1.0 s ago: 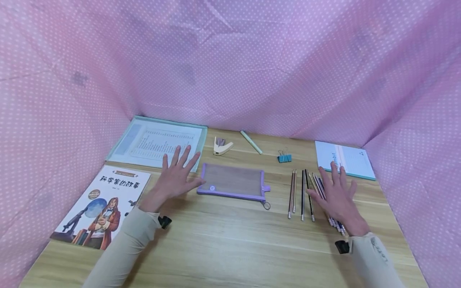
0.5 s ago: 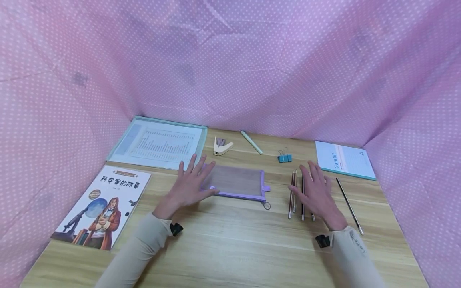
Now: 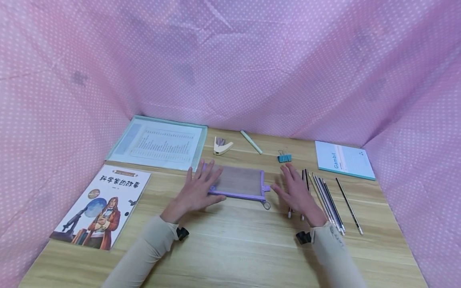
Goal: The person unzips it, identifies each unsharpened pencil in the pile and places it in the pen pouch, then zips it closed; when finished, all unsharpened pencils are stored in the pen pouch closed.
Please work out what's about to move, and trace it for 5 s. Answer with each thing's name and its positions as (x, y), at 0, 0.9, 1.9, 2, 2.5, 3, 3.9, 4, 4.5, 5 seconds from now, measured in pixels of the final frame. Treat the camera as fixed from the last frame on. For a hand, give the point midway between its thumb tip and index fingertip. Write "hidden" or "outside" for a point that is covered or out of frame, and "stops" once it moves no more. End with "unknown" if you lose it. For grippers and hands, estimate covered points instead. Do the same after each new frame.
right hand: (276, 177) (261, 185) (259, 182) (260, 183) stops

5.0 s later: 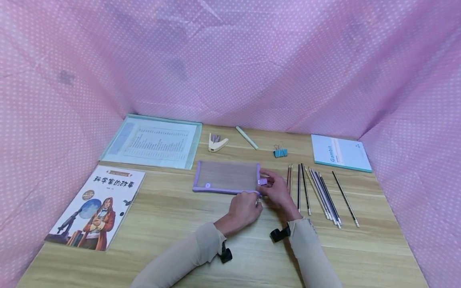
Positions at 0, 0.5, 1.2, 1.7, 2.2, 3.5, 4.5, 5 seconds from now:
left hand: (256, 208) (253, 201) (252, 201) (250, 202) (244, 202) (218, 197) (200, 195) (194, 194)

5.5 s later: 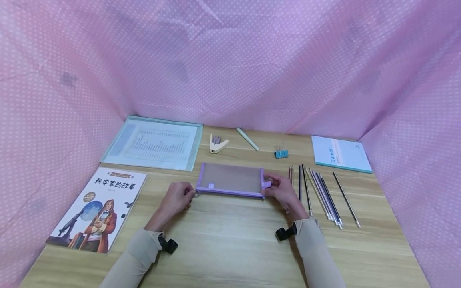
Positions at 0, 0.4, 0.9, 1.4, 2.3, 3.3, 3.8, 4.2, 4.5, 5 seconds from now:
left hand: (191, 196) (187, 196) (189, 195) (191, 188) (214, 194) (209, 192) stops

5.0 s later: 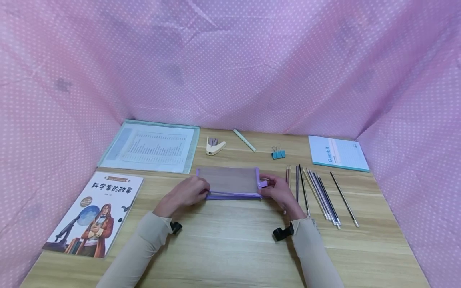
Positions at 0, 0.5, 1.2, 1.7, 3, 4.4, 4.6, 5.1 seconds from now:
purple mesh zipper pen pouch: (228, 182) (225, 185) (219, 185) (216, 185) stops
black pencil with white eraser: (344, 199) (344, 199) (344, 199) hidden (344, 199) (347, 200) (346, 199) (336, 195)
left hand: (204, 197) (204, 200) (207, 205) stops
right hand: (258, 185) (257, 181) (283, 178) (319, 180) (350, 197) (347, 197) (347, 196) (337, 191)

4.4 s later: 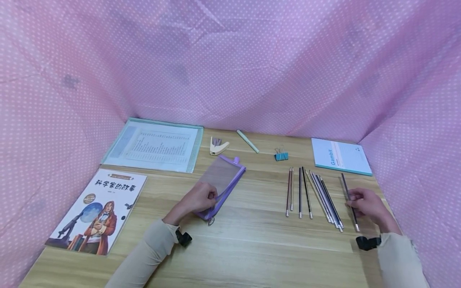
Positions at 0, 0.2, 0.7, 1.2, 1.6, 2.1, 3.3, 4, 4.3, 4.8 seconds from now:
black pencil with white eraser: (350, 202) (349, 202) (340, 197) (324, 192) (308, 191) (285, 189) (247, 194) (239, 194) (238, 193) (231, 191)
right hand: (350, 200) (350, 199) (340, 194) (326, 189) (308, 188) (286, 186) (246, 192) (238, 191) (237, 189) (232, 187)

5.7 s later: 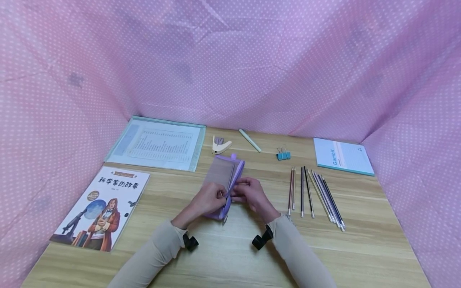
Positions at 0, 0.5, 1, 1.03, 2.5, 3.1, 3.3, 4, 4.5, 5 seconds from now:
purple mesh zipper pen pouch: (221, 186) (221, 185) (222, 184) (222, 184) (210, 182) stops
left hand: (222, 202) (222, 201) (221, 199) (221, 199) (213, 198) stops
right hand: (233, 186) (232, 188) (234, 186) (235, 186) (280, 186) (325, 184) (332, 184) (336, 187) (333, 192) (334, 192)

